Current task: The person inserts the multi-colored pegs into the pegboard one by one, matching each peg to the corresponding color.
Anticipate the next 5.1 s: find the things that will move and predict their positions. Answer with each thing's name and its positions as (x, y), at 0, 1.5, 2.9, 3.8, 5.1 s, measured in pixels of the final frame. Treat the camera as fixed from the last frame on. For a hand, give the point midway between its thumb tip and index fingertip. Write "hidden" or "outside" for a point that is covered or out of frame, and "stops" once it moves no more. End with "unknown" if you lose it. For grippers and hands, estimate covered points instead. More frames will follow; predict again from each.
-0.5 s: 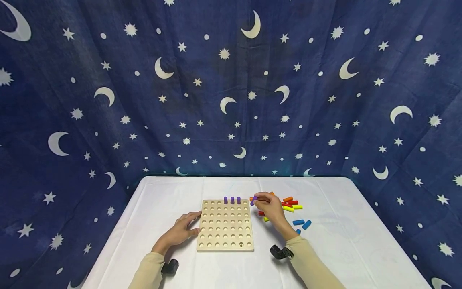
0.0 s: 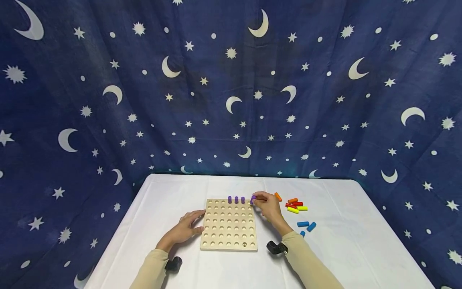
right hand: (255, 199) (251, 201) (281, 198) (308, 203) (310, 211)

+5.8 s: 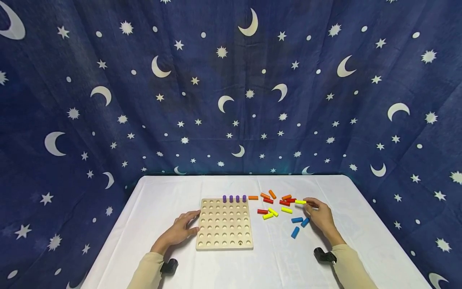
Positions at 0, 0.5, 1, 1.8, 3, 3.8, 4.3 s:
yellow peg: (300, 202) (299, 202) (293, 198) (274, 195) (240, 196) (227, 201) (225, 203)
right hand: (308, 203) (304, 198) (296, 195) (275, 196) (241, 198) (227, 202) (226, 204)

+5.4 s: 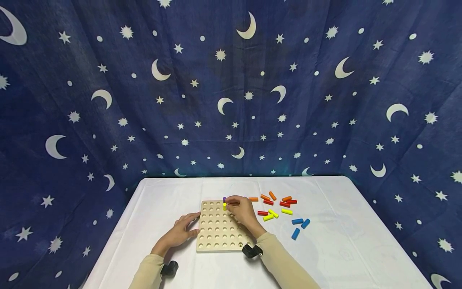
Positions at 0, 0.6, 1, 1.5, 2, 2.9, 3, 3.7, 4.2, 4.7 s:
right hand: (227, 205) (237, 201) (249, 201) (262, 202) (277, 204) (294, 205) (295, 206) (293, 213) (294, 213) (293, 207)

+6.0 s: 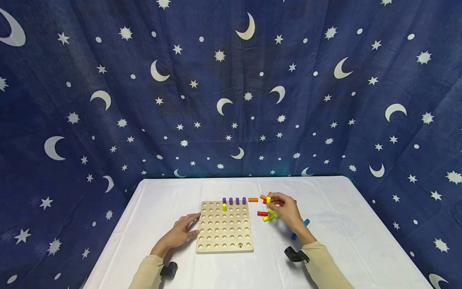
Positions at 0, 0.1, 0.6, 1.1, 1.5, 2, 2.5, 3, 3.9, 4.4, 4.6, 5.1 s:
yellow peg: (269, 200) (266, 199) (254, 201) (244, 202) (236, 203) (232, 204) stops
right hand: (269, 202) (267, 201) (255, 202) (244, 202) (237, 204) (233, 206) (233, 207) (232, 208) (236, 201) (242, 198) (249, 199) (266, 204)

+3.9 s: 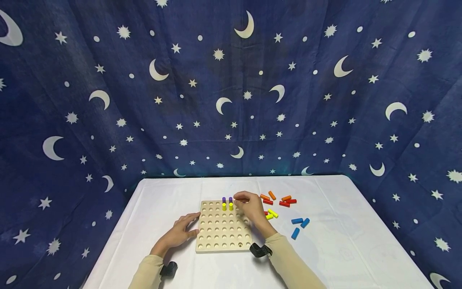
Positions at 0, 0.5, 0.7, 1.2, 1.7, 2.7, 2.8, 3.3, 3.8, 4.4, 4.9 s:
right hand: (235, 201) (242, 197) (249, 198) (266, 204) (275, 208) (278, 217) (277, 217) (279, 215) (281, 211) (276, 204) (268, 204)

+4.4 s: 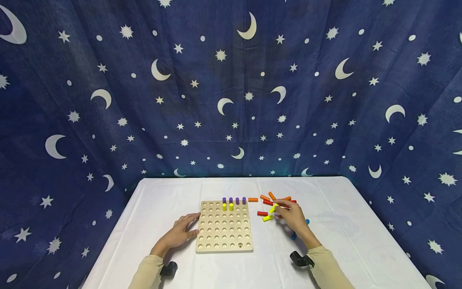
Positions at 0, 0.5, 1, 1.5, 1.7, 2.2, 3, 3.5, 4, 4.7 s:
yellow peg: (274, 209) (267, 207) (255, 205) (248, 206) (246, 206) (241, 206) stops
right hand: (277, 205) (269, 205) (257, 204) (250, 205) (247, 206) (242, 206) (239, 206) (240, 206) (247, 202) (263, 207)

